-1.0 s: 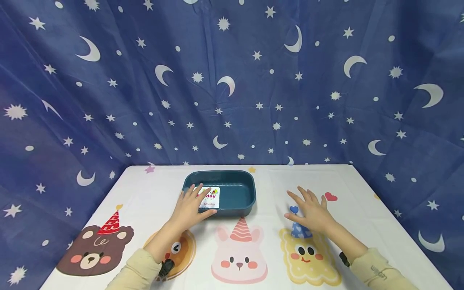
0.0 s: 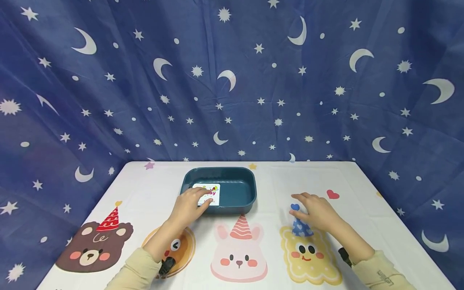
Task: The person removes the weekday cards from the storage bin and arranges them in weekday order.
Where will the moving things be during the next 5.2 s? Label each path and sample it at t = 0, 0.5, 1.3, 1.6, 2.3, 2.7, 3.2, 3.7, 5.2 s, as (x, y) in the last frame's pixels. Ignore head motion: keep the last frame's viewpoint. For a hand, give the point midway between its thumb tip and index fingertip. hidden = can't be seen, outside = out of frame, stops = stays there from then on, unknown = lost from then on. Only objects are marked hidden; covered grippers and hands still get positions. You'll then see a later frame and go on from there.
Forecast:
left hand: (211, 196) (196, 184) (177, 183) (180, 182) (183, 186) stops
right hand: (290, 204) (282, 197) (251, 186) (237, 184) (220, 182) (216, 185) (219, 188) stops

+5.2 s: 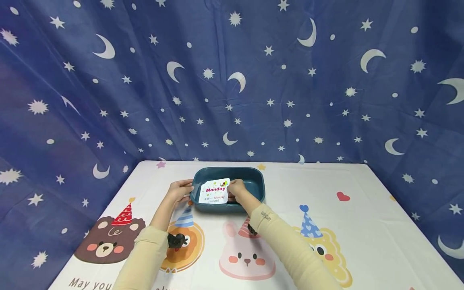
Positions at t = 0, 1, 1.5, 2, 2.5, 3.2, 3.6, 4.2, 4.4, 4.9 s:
white Monday card: (215, 191) (226, 179) (242, 183) (266, 198) (286, 195) (282, 185) stops
right hand: (227, 188) (238, 176) (255, 182) (279, 194) (296, 192) (293, 184) (290, 182) (288, 185) (287, 186) (288, 181)

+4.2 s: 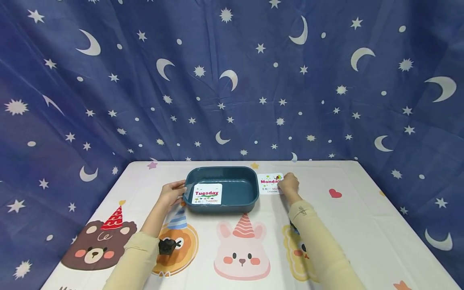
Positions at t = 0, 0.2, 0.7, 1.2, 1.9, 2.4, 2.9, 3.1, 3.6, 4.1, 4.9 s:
right hand: (281, 183) (280, 184) (281, 179) (286, 178) (278, 175) (267, 174) (249, 177) (242, 179) (231, 183) (225, 187) (222, 190)

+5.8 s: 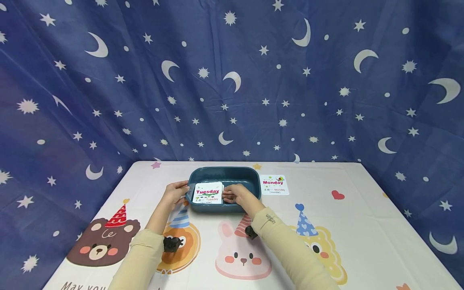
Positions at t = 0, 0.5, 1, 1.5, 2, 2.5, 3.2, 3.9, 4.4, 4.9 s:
white Tuesday card: (207, 193) (207, 192) (210, 192) (211, 191) (214, 189) (219, 185) (230, 183) (251, 191) (270, 198) (295, 201)
right hand: (222, 189) (219, 192) (222, 191) (222, 190) (226, 187) (232, 183) (243, 181) (264, 189) (284, 196) (306, 199)

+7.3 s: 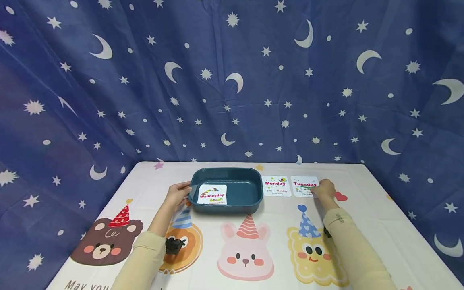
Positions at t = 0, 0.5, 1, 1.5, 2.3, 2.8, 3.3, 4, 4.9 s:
right hand: (316, 188) (317, 188) (320, 189) (317, 185) (288, 180) (266, 179) (247, 181) (234, 185) (226, 186)

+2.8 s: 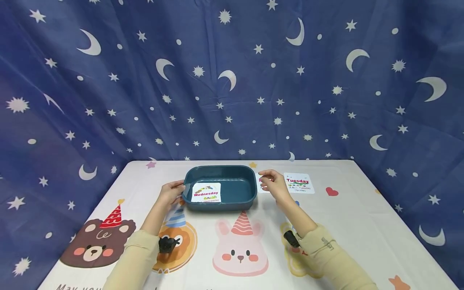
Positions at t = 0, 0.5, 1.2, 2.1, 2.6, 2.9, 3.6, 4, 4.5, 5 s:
white Wednesday card: (206, 193) (206, 193) (206, 193) (206, 193) (205, 193) (205, 193) (204, 191) (206, 189) (209, 184) (217, 183)
right hand: (260, 176) (241, 179) (228, 182) (220, 184) (221, 188) (219, 188) (215, 190) (217, 188) (221, 181) (230, 179)

